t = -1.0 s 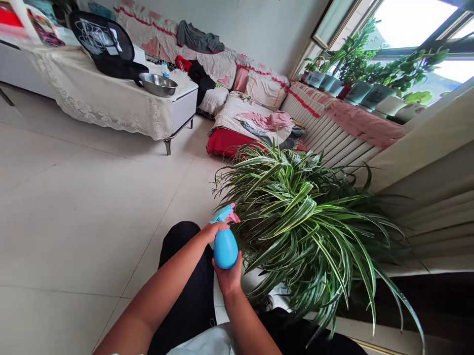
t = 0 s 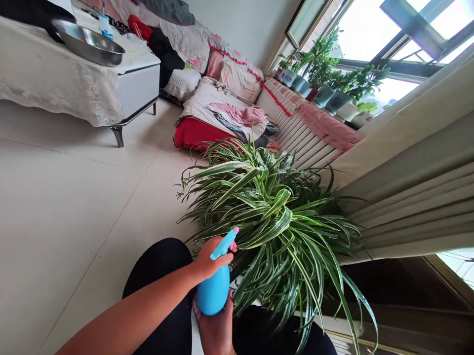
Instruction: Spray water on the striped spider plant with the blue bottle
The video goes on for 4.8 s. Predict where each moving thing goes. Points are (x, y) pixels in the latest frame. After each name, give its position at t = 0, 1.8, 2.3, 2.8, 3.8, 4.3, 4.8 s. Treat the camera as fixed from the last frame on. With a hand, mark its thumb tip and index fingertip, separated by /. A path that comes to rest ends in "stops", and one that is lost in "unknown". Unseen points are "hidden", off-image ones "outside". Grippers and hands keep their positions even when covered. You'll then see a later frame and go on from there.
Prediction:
blue spray bottle with pink trigger: (215, 284) (336, 254) (328, 271) outside outside outside outside
left hand: (232, 259)/(236, 253) (323, 246)/(334, 257) (310, 255)/(321, 258) unknown

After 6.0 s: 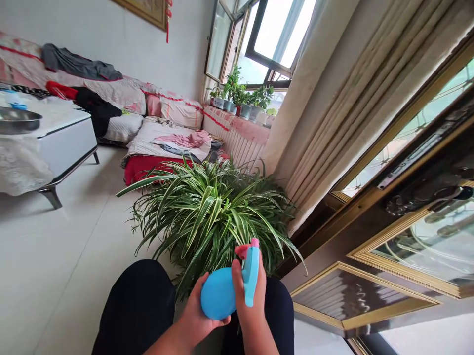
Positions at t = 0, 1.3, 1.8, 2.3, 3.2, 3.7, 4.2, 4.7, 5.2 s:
blue spray bottle with pink trigger: (224, 291) (166, 308) (164, 347) (183, 340) (249, 340) (261, 352) (260, 338) (275, 345) (249, 343)
right hand: (236, 258)/(236, 250) (160, 283)/(163, 272) (161, 309)/(163, 292) (189, 299)/(189, 289) (262, 319)/(267, 306) (277, 330)/(280, 304) (273, 352)/(277, 289) outside/(267, 325) outside/(264, 304)

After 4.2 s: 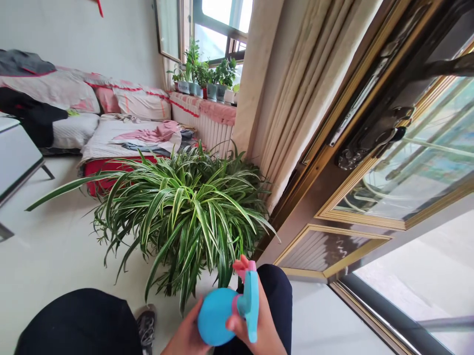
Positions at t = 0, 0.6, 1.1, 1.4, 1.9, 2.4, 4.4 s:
blue spray bottle with pink trigger: (224, 315) (236, 317) (213, 323) (184, 339) (159, 333) (166, 290) (235, 284)
left hand: (206, 294)/(227, 298) (243, 341)/(239, 273) unknown
right hand: (227, 327)/(238, 265) (218, 342)/(231, 300) (255, 323)/(231, 282) (212, 309)/(193, 299) (191, 308)/(173, 302) (194, 283)/(178, 279) unknown

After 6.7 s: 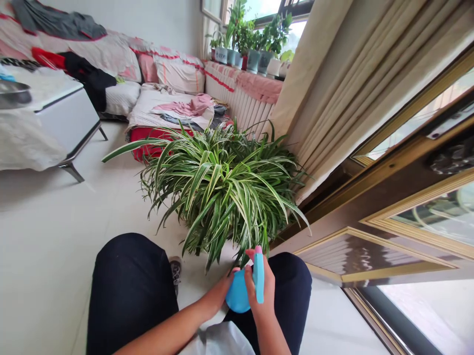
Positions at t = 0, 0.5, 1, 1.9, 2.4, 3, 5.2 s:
blue spray bottle with pink trigger: (242, 289) (193, 285) (203, 265) (197, 253) (193, 283) (160, 263) hidden
right hand: (249, 265)/(248, 252) (197, 266)/(206, 239) (204, 247)/(207, 241) (197, 229)/(201, 226) (180, 277)/(194, 240) (191, 243)/(171, 244) unknown

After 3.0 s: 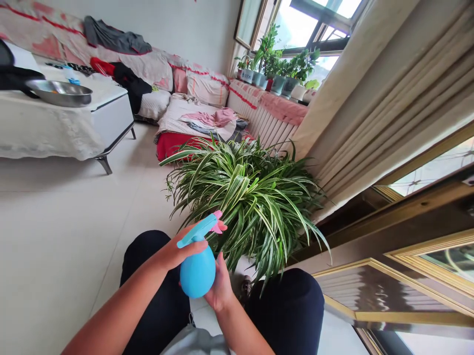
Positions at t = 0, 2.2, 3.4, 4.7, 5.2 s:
blue spray bottle with pink trigger: (198, 263) hidden (289, 296) (300, 299) (292, 294)
left hand: (207, 244)/(219, 217) (266, 318)/(271, 247) (266, 274)/(282, 291) (280, 273)/(293, 288) (270, 270)/(282, 279)

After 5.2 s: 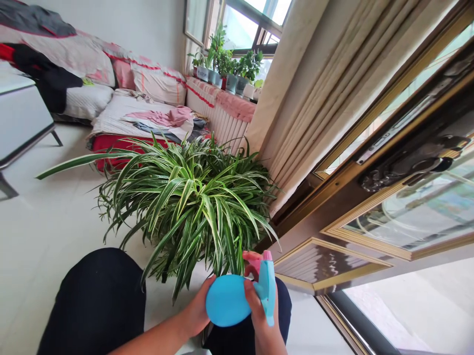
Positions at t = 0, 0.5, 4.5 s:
blue spray bottle with pink trigger: (234, 299) (218, 293) (118, 263)
left hand: (217, 276)/(232, 281) (205, 268)/(220, 273) (125, 254)/(145, 242)
right hand: (247, 275)/(246, 256) (232, 270)/(227, 268) (112, 233)/(128, 205)

